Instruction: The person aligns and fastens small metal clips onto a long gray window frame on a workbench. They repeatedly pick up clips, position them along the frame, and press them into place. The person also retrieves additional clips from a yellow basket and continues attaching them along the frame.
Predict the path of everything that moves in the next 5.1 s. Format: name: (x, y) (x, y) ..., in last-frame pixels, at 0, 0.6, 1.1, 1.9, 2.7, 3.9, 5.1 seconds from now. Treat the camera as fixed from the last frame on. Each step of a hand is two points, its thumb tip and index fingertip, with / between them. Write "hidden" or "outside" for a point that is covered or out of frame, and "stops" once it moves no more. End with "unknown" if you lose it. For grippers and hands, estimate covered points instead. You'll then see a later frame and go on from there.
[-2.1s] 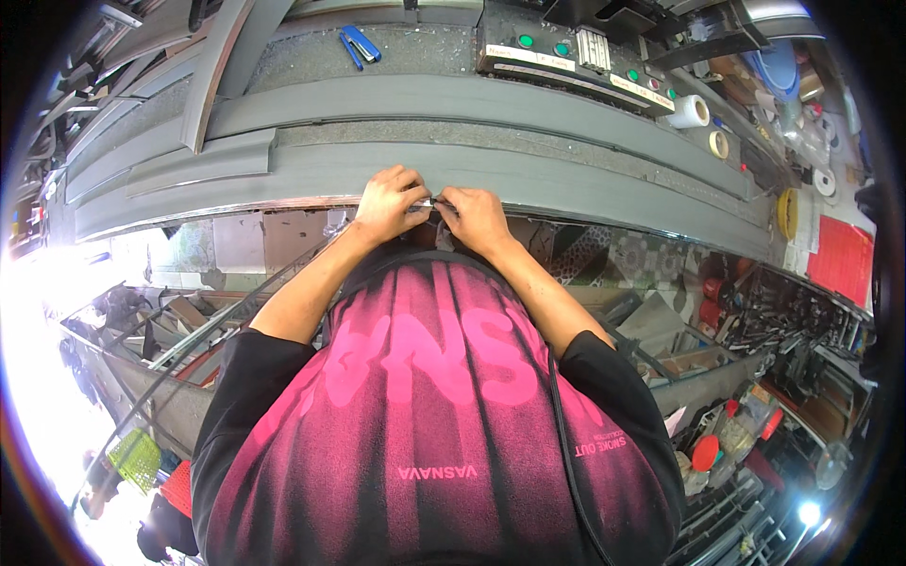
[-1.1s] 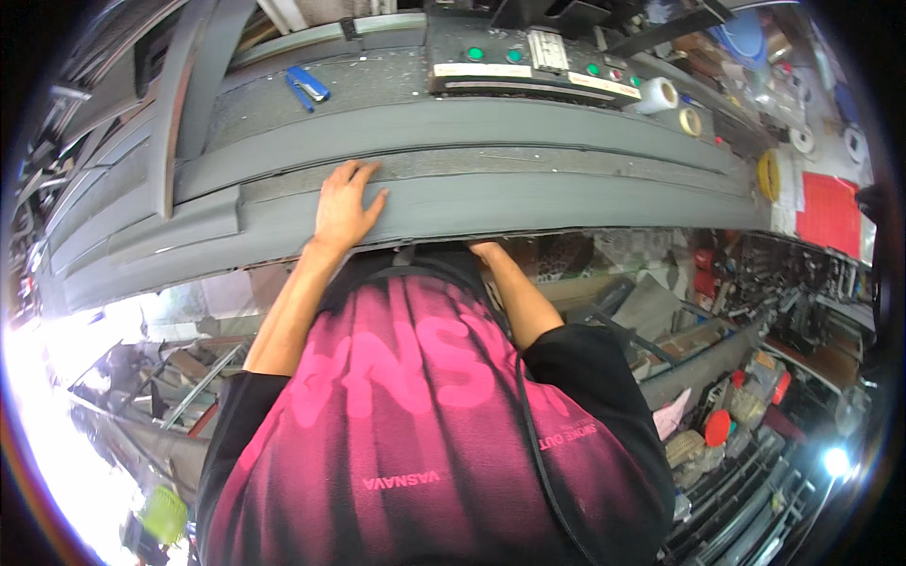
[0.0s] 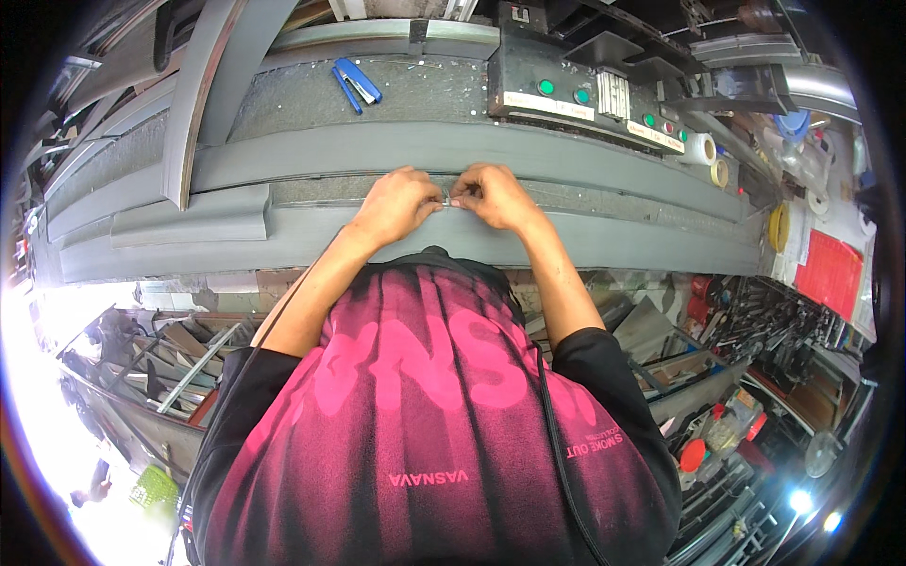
thin black rubber cord: (276, 314) (281, 326) (285, 318) (304, 327) (293, 345) (332, 330) hidden
left hand: (437, 208)/(435, 201) (437, 196)/(433, 192) (436, 199)/(440, 190) (436, 198)/(440, 197) (433, 200)/(435, 198) (431, 202)/(434, 203) (422, 186)/(425, 182)
right hand: (456, 202)/(456, 195) (458, 203)/(459, 195) (460, 204)/(460, 195) (456, 196)/(453, 191) (462, 208)/(455, 199) (460, 202)/(457, 201) (454, 178)/(450, 175)

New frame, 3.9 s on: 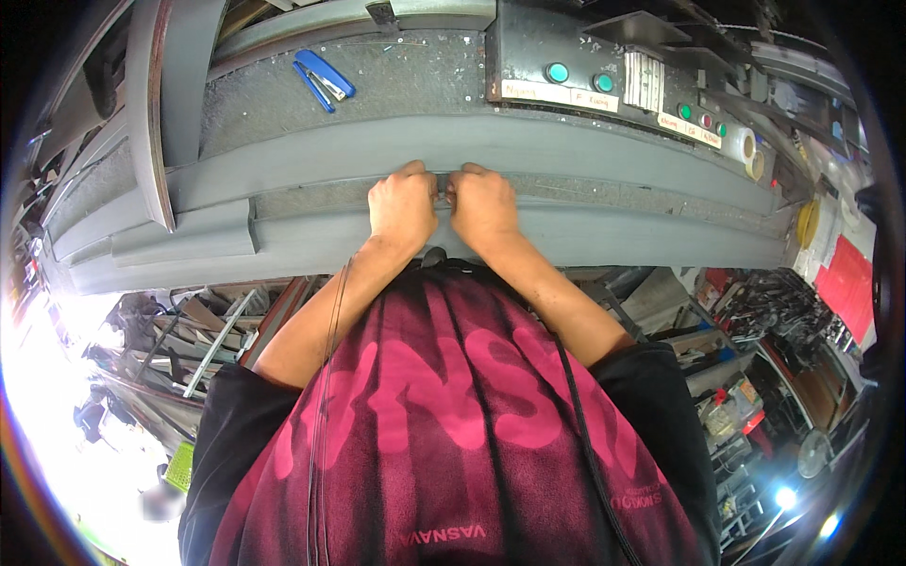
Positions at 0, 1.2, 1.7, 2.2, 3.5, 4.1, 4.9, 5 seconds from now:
long gray strip: (436, 233) (431, 226) (102, 424) stops
thin black rubber cord: (330, 340) hidden (318, 443) (256, 446) (212, 397) (335, 518) hidden hidden
left hand: (426, 196)/(429, 196) (416, 175)/(419, 171) (414, 303)/(406, 282) (332, 309)/(313, 283) (303, 282)/(295, 262) outside/(252, 526) (226, 269)/(205, 237) (221, 264)/(196, 233)
right hand: (458, 194)/(455, 192) (451, 166)/(448, 161) (572, 179)/(577, 173) (578, 171)/(580, 167) (476, 208)/(472, 198) (525, 219)/(523, 204) (293, 514)/(309, 507) (293, 502)/(310, 494)

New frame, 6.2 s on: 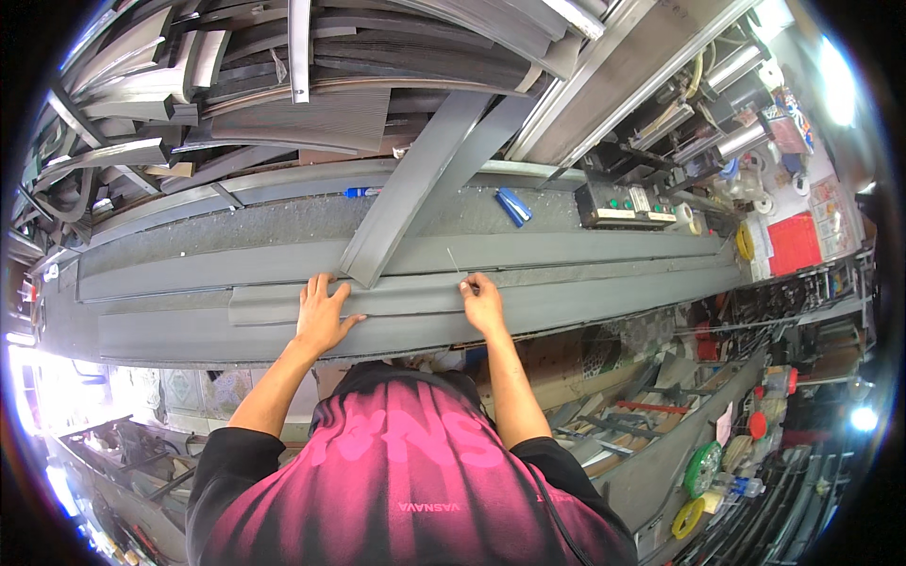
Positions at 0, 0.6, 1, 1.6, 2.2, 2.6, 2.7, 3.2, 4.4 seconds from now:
short gray strip: (347, 301) (343, 316) (368, 220) (415, 188) (395, 185) (392, 181) (392, 181) (397, 197) (375, 150)
gray profile with raised edge: (411, 187) (411, 187) (411, 187) (411, 187) hidden hidden hidden (466, 120) (445, 103)
thin metal pick tool: (457, 269) (488, 287) (517, 262) hidden hidden hidden hidden hidden hidden
left hand: (361, 319)/(347, 291) (344, 337)/(339, 303) (369, 239)/(353, 205) (426, 216)/(406, 165) (427, 183)/(420, 143) (433, 190)/(429, 139) (424, 183)/(425, 139) (419, 200)/(428, 139) (394, 153)/(411, 141)
right hand: (462, 283)/(467, 282) (487, 304)/(483, 305) (514, 268)/(510, 270) (484, 278)/(480, 281) (471, 195)/(473, 192) (468, 180)/(466, 178) (472, 186)/(471, 185) (455, 192)/(450, 192) (453, 195)/(450, 197)

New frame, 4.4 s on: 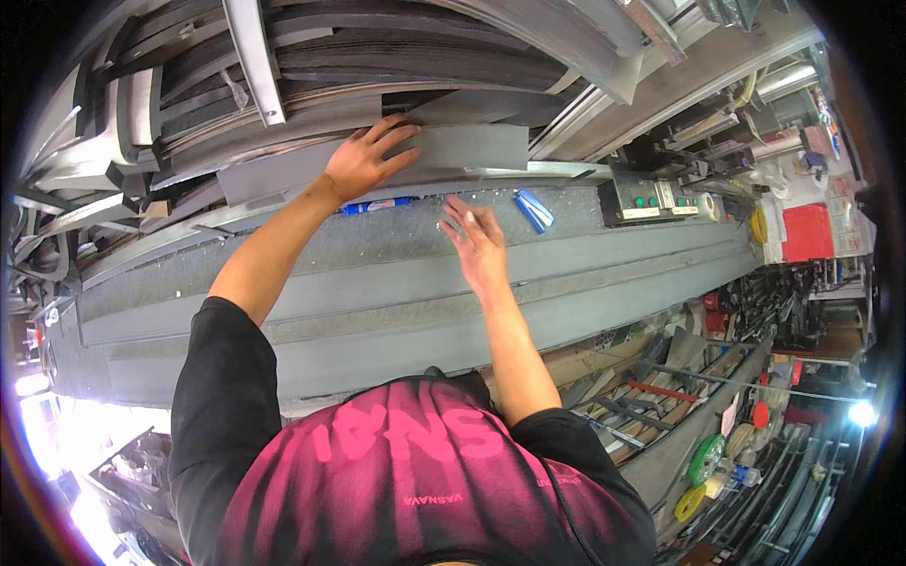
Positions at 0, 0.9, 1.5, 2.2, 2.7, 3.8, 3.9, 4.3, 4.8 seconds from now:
short gray strip: (375, 158) (389, 167) (426, 178) (417, 206) (417, 198) (415, 188) (409, 185) (398, 165) (420, 131)
ribbed gray-brown sheet: (290, 134) (290, 134) (290, 134) (290, 134) (290, 134) (290, 134) (289, 161) (284, 145) (287, 152)
thin metal pick tool: hidden (484, 236) hidden hidden (421, 204) (257, 261) (277, 252) (337, 229) (421, 201)
left hand: (398, 164)/(418, 149) (462, 136)/(462, 111) (425, 215)/(432, 174) (368, 283)/(337, 265) (303, 254)/(335, 249) (316, 246)/(338, 233) (307, 238)/(334, 219) (282, 199)/(306, 187) (265, 166)/(291, 156)
right hand: (471, 211)/(467, 212) (478, 250)/(473, 252) (484, 265)/(479, 266) (458, 255)/(456, 256) (413, 221)/(413, 222) (276, 266)/(278, 260) (276, 244)/(276, 237) (294, 198)/(295, 186) (410, 215)/(412, 214)

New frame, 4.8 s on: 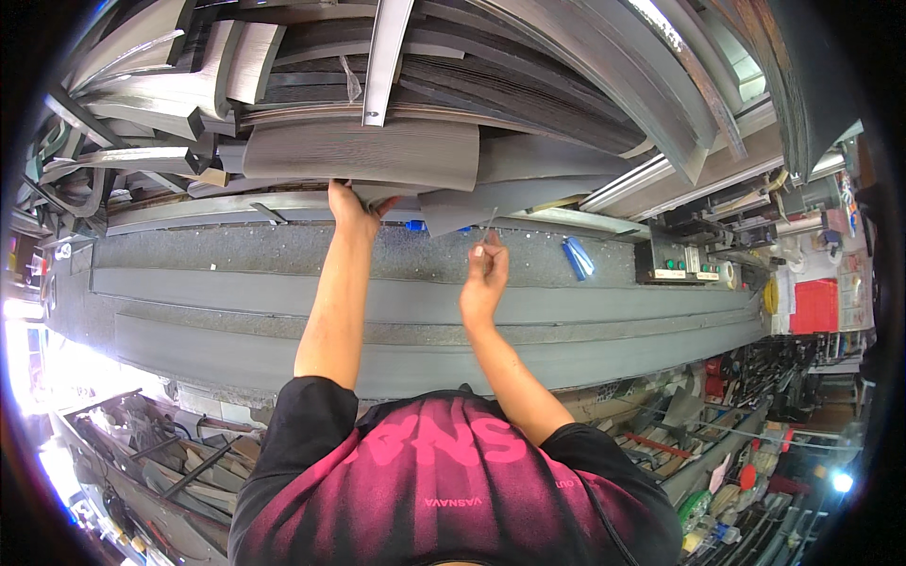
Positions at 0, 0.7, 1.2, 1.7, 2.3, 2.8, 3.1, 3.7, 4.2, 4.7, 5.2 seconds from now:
long gray strip: (446, 366) (446, 366) (446, 366) (446, 366) (448, 368) (427, 361) (405, 364) (394, 348) (394, 344) (388, 350) (382, 352)
short gray strip: (503, 167) (517, 164) (528, 164) (521, 178) (521, 178) (521, 178) hidden hidden hidden hidden hidden
thin metal pick tool: (487, 232) (499, 180) (519, 177) (521, 219) (530, 352) (507, 358) (467, 374) (385, 404) (372, 398) (367, 402) (368, 405)
left hand: (338, 163)/(363, 159) (329, 192)/(339, 180) (433, 172)/(418, 157) (434, 222)/(410, 200) (396, 397)/(406, 340) (380, 391)/(386, 340) (342, 388)/(343, 335) (342, 380)/(348, 333) (339, 372)/(346, 325) (343, 379)/(348, 332) (352, 380)/(348, 332)
right hand: (474, 243)/(475, 242) (485, 195)/(482, 198) (504, 191)/(499, 191) (514, 231)/(508, 232) (526, 366)/(522, 363) (509, 366)/(506, 364) (507, 364)/(504, 363) (392, 413)/(390, 407) (382, 420)/(379, 411) (369, 428)/(366, 425) (366, 427)/(365, 424)

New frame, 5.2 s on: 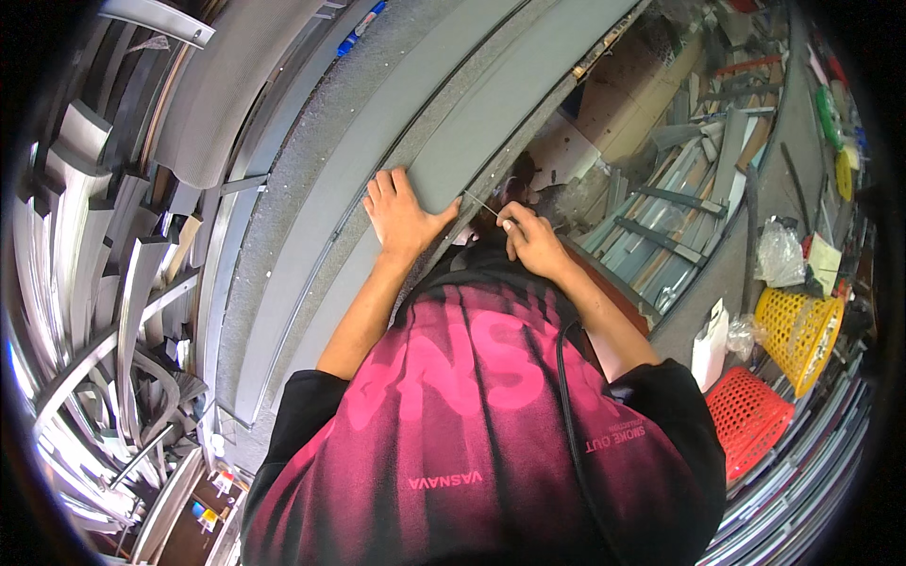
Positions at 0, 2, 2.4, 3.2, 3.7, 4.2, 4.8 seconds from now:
long gray strip: (450, 158) (454, 159) (453, 155) (450, 169) (484, 131) (510, 98) (522, 88)
left hand: (451, 203)/(402, 172) (460, 197)/(407, 162) (458, 198)/(406, 165) (395, 273)/(376, 272) (470, 255)/(468, 254) (482, 275)/(462, 285) (476, 274)/(480, 273)
right hand: (505, 226)/(502, 226) (481, 198)/(486, 192) (487, 201)/(493, 197) (520, 152)/(522, 154) (549, 90)/(533, 55) (564, 88)/(531, 57) (564, 87)/(533, 57)

